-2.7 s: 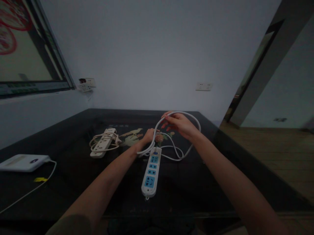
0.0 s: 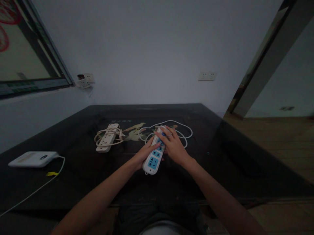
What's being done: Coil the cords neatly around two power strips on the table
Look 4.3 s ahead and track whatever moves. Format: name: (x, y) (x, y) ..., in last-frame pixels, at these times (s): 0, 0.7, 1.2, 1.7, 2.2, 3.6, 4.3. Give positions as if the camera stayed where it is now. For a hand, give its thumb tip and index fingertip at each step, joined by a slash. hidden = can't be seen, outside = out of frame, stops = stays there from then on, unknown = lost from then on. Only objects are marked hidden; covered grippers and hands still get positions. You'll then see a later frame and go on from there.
white power strip with blue sockets and cord: (156, 151) (137, 139) (105, 139) (118, 151) (138, 143) (170, 169) (174, 163)
left hand: (160, 143)/(160, 137) (136, 139)/(150, 127) (97, 142)/(123, 131) (122, 148)/(135, 136) (145, 137)/(148, 129) (172, 161)/(170, 149) (143, 134)/(145, 133)
right hand: (167, 142)/(157, 133) (171, 134)/(166, 140) (153, 133)/(149, 131) unknown

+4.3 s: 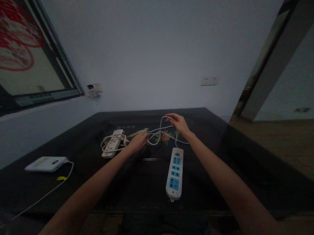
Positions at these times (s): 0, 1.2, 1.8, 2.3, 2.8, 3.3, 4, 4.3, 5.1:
left hand: (146, 140)/(149, 138) (145, 121)/(146, 123) (146, 125)/(148, 122) (130, 130)/(130, 129) (146, 122)/(144, 121) (157, 122)/(157, 122) (155, 130)/(158, 127) (163, 151)/(167, 147) (163, 138)/(165, 137)
right hand: (170, 121)/(166, 116) (147, 119)/(141, 116) (151, 120)/(151, 123) (179, 102)/(175, 106) (173, 108)/(166, 112) (166, 113)/(161, 115) (176, 110)/(173, 112) (181, 110)/(177, 110) (180, 140)/(184, 142)

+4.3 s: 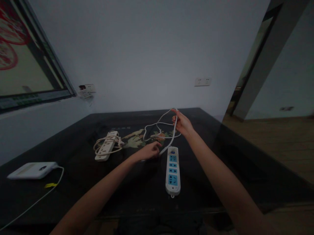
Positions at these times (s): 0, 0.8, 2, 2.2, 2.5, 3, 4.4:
left hand: (158, 152)/(163, 147) (157, 139)/(160, 138) (156, 144)/(158, 141) (155, 139)/(155, 138) (139, 129)/(140, 129) (136, 127)/(137, 128) unknown
right hand: (175, 110)/(172, 111) (175, 140)/(179, 142) (169, 144)/(166, 151) (170, 148)/(168, 155) (167, 162)/(173, 168) (168, 164)/(172, 167) (179, 130)/(181, 128)

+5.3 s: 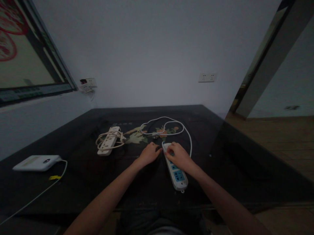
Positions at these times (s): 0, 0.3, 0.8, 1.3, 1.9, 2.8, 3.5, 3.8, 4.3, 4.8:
white power strip with blue sockets and cord: (175, 165) (174, 164) (158, 147) (153, 142) (147, 140) (159, 154) (169, 131) (171, 131) (166, 135) (166, 136)
left hand: (162, 150)/(162, 150) (168, 153)/(167, 148) (156, 140)/(156, 136) (148, 136)/(150, 135) (146, 134)/(146, 132) (161, 154)/(160, 135) (161, 148)/(160, 137) (159, 143)/(158, 139) (154, 139)/(151, 138) (154, 140)/(151, 137)
right hand: (166, 153)/(168, 155) (169, 149)/(170, 151) (165, 140)/(164, 142) (158, 149)/(159, 152) (155, 155)/(159, 160) (163, 134)/(160, 134) (185, 124)/(185, 124) (185, 125)/(186, 125) (178, 131)/(179, 128) (178, 132)/(178, 129)

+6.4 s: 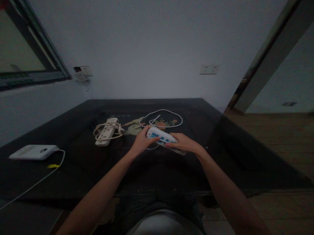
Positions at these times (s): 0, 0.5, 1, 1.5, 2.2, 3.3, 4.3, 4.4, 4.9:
white power strip with blue sockets and cord: (165, 139) (165, 139) (164, 138) (176, 127) (176, 143) (167, 142) (191, 124) stops
left hand: (159, 137)/(155, 131) (158, 137)/(155, 130) (158, 136)/(154, 126) (153, 128)/(155, 130) (164, 137)/(160, 137) unknown
right hand: (165, 144)/(168, 142) (165, 143)/(166, 142) (164, 140)/(166, 140) (174, 127)/(173, 130) (178, 150)/(182, 144) (169, 153)/(177, 149) (191, 126)/(195, 130) stops

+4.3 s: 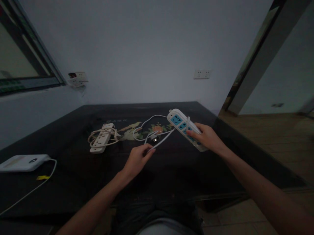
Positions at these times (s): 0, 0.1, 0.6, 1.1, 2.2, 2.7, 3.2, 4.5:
white power strip with blue sockets and cord: (186, 129) (187, 129) (186, 130) (175, 140) (169, 157) (168, 160) (166, 163) (183, 117)
left hand: (155, 151)/(156, 152) (156, 151)/(156, 154) (160, 164)/(167, 154) (166, 161)/(163, 161) (161, 148)/(163, 146) (160, 153)/(158, 151) (154, 141)/(157, 145) (161, 148)/(159, 154)
right hand: (186, 131)/(190, 134) (187, 131)/(191, 134) (185, 131)/(190, 135) (176, 144)/(183, 143) (171, 165)/(178, 152) (170, 167)/(174, 151) (180, 154)/(174, 150) (183, 126)/(192, 123)

